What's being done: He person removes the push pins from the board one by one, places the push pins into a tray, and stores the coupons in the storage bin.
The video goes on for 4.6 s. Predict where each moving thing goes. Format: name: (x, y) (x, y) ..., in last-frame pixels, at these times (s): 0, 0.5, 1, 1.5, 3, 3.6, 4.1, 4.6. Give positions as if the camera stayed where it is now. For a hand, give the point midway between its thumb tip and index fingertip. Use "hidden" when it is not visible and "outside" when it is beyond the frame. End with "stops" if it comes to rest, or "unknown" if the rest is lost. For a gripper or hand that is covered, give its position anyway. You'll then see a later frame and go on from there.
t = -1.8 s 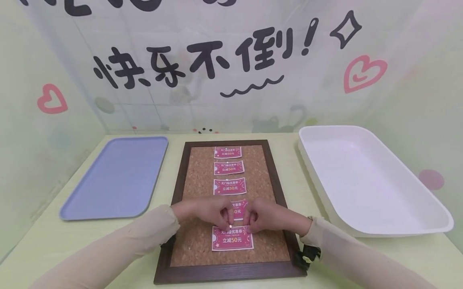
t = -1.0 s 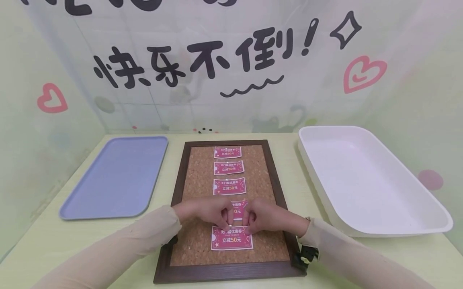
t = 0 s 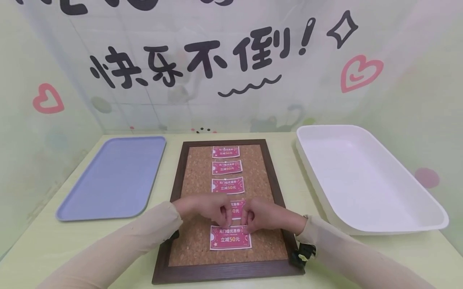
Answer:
pink coupon: (231, 238) (231, 238) (231, 238) (231, 238) (232, 237) (240, 219) (257, 200) (277, 182)
metal push pin: (228, 226) (228, 226) (228, 226) (227, 225) (223, 222) (214, 212) (202, 203) (183, 193)
left hand: (230, 228) (228, 228) (227, 228) (227, 229) (224, 222) (210, 212) (198, 204) (181, 194)
right hand: (244, 230) (244, 230) (244, 231) (244, 230) (245, 227) (255, 210) (272, 191) (293, 175)

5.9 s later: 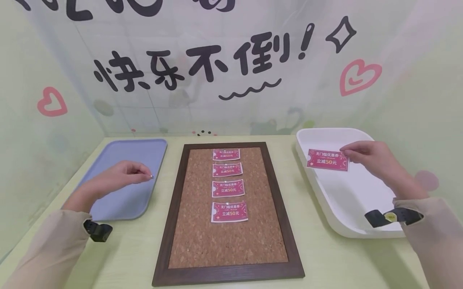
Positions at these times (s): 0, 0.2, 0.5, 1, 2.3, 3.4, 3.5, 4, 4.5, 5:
pink coupon: (328, 160) (334, 160) (340, 162) (345, 166) (343, 179) (344, 184) stops
metal push pin: (152, 177) (149, 176) (144, 173) (141, 174) (132, 175) (133, 183) stops
left hand: (149, 179) (146, 178) (140, 176) (137, 175) (129, 178) (127, 187) (128, 188) (127, 188) (127, 185) (132, 175)
right hand: (346, 152) (350, 150) (354, 151) (358, 157) (355, 171) (352, 177) (352, 177) (353, 177) (356, 171) (340, 164)

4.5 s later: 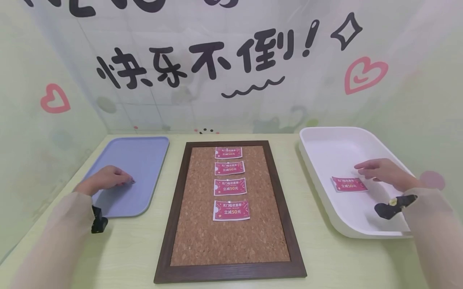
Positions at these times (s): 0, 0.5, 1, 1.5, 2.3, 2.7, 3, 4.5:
left hand: (129, 182) (134, 173) (157, 173) (185, 180) (213, 193) (225, 198) (228, 201) (230, 203)
right hand: (360, 171) (344, 163) (315, 164) (293, 172) (265, 192) (249, 197) (243, 202) (245, 206)

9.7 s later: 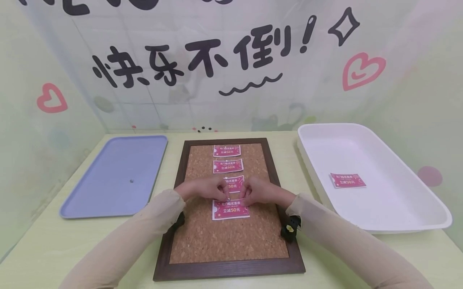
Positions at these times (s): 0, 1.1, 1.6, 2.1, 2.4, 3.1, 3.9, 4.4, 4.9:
pink coupon: (231, 209) (231, 209) (231, 209) (232, 210) (234, 210) (240, 199) (264, 174) (284, 166) (305, 159)
metal push pin: (228, 200) (227, 199) (227, 199) (227, 198) (222, 193) (214, 187) (197, 180) (182, 176) (171, 175)
left hand: (227, 201) (227, 202) (227, 202) (227, 198) (222, 193) (216, 188) (195, 181) (179, 178) (168, 177)
right hand: (241, 203) (241, 203) (241, 203) (242, 202) (242, 201) (249, 189) (276, 164) (298, 158) (320, 150)

